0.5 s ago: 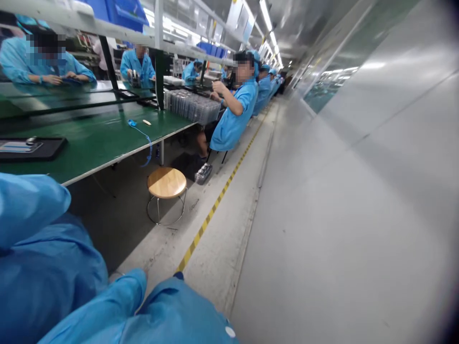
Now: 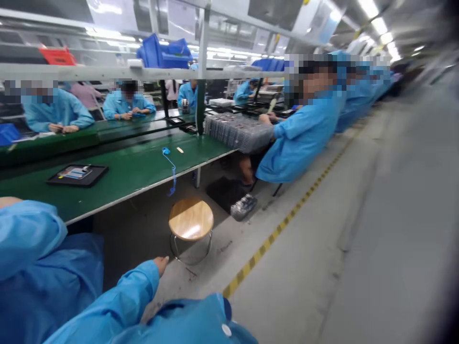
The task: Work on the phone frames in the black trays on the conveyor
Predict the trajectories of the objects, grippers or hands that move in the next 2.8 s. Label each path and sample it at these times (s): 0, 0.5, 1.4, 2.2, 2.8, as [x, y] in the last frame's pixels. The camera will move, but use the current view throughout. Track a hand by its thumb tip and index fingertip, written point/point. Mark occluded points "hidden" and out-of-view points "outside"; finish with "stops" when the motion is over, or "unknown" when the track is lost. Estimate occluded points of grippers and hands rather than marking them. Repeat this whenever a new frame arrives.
blue anti-static wrist strap: [166, 151] [166, 151] [168, 146] [183, 147] [180, 143]

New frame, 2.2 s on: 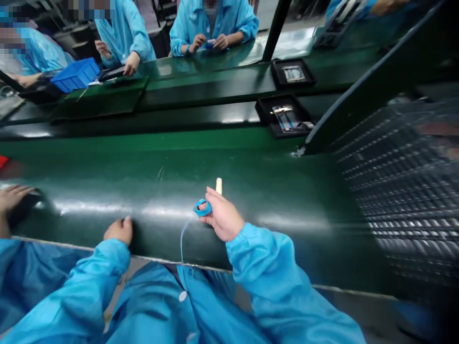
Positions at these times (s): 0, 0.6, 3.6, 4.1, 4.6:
blue anti-static wrist strap: [203, 207] [170, 232] hidden hidden hidden
left hand: [129, 219]/[128, 226] [193, 241]/[196, 248] [157, 219]/[158, 211] [157, 201]/[151, 196] [153, 207]/[147, 201]
right hand: [207, 195]/[205, 189] [179, 222]/[187, 211] [207, 198]/[217, 190] [224, 181]/[224, 177] [211, 170]/[209, 168]

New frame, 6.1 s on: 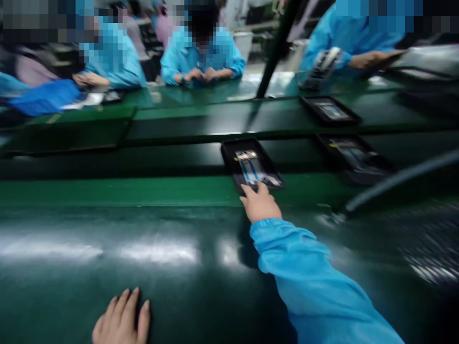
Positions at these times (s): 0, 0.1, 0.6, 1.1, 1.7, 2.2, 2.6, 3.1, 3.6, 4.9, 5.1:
black tray with phone frame: [251, 166] [253, 167] [229, 209] outside outside outside outside outside outside stops
left hand: [139, 307]/[132, 291] [142, 306]/[136, 291] [146, 295]/[141, 278] outside/[121, 343] [124, 318]/[120, 297] outside/[123, 342] outside/[122, 343] outside outside outside outside
right hand: [246, 196]/[245, 187] [239, 193]/[241, 187] [214, 252]/[220, 247] outside outside/[235, 334] outside/[174, 312] [175, 310]/[190, 294] outside outside outside outside

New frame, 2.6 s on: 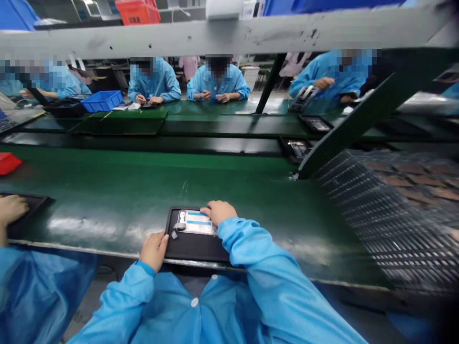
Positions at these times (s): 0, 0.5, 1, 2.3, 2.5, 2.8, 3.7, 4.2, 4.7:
cream-handled pick tool: hidden hidden hidden [225, 231] [223, 231] [225, 232] [221, 226] [232, 224] [231, 225]
left hand: [165, 235]/[166, 231] [174, 235]/[174, 230] [207, 240]/[211, 233] [209, 235]/[210, 236] [209, 235]/[210, 236] [209, 236]/[210, 236] [208, 236]/[210, 237] [208, 231]/[208, 235] [208, 217]/[207, 211]
right hand: [202, 206]/[208, 207] [224, 241]/[223, 234] [214, 236]/[213, 244] [232, 224]/[230, 220] [228, 225]/[228, 221] [233, 226]/[231, 222] [214, 221]/[214, 228] [234, 211]/[228, 214] [236, 215]/[233, 213]

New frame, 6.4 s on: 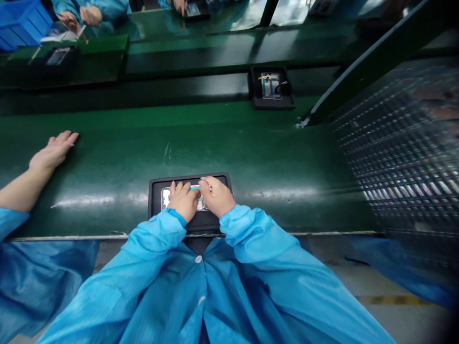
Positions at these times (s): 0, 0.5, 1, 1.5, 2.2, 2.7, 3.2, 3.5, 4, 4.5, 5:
black tray with phone frame: [191, 203] [191, 203] [191, 203] [191, 203] [191, 203] [191, 203] [191, 203] [191, 203] [191, 203] [190, 205] [75, 161]
cream-handled pick tool: [207, 188] [213, 186] [212, 187] [211, 187] [202, 192] [208, 189] [208, 192] [208, 186] [208, 183] [214, 185] [240, 152]
left hand: [197, 195]/[198, 191] [197, 192]/[199, 189] [199, 194]/[200, 190] [198, 194]/[198, 191] [196, 196]/[197, 190] [199, 194]/[200, 191] [195, 195]/[199, 192] [196, 192]/[194, 189] [136, 191]/[136, 188] [156, 240]/[156, 229] [100, 175]/[95, 189]
right hand: [198, 183]/[196, 182] [220, 171]/[214, 175] [220, 173]/[216, 175] [217, 178]/[215, 175] [193, 187]/[193, 190] [212, 179]/[210, 178] [200, 180]/[199, 184] [215, 172]/[211, 175] [218, 167]/[213, 171] [225, 164]/[221, 171] [246, 130]/[243, 139]

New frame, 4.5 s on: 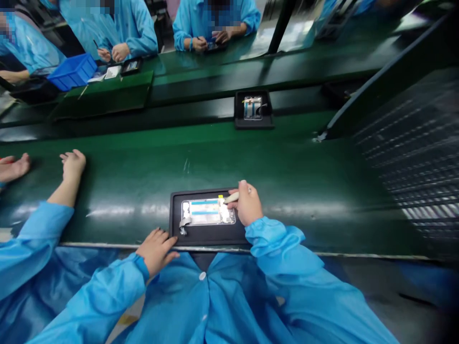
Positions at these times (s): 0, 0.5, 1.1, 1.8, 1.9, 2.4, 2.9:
black tray with phone frame: [208, 217] [110, 175] [106, 173] [106, 173] [106, 173] [106, 173] hidden
black tray with phone frame: [254, 109] [254, 109] [256, 89] [206, 205] [206, 207] [204, 212] [203, 210]
cream-handled pick tool: [232, 198] [256, 166] hidden hidden hidden hidden hidden
left hand: [175, 251]/[175, 240] [127, 187]/[121, 199] [150, 189]/[141, 193] [172, 220]/[171, 211] [172, 221]/[171, 212] [203, 219]/[207, 216] [196, 224]/[199, 224]
right hand: [242, 178]/[238, 185] [261, 146]/[258, 154] [248, 128]/[253, 128] [220, 220]/[218, 208] [220, 215]/[219, 200] [219, 227]/[219, 230] [222, 218]/[223, 224]

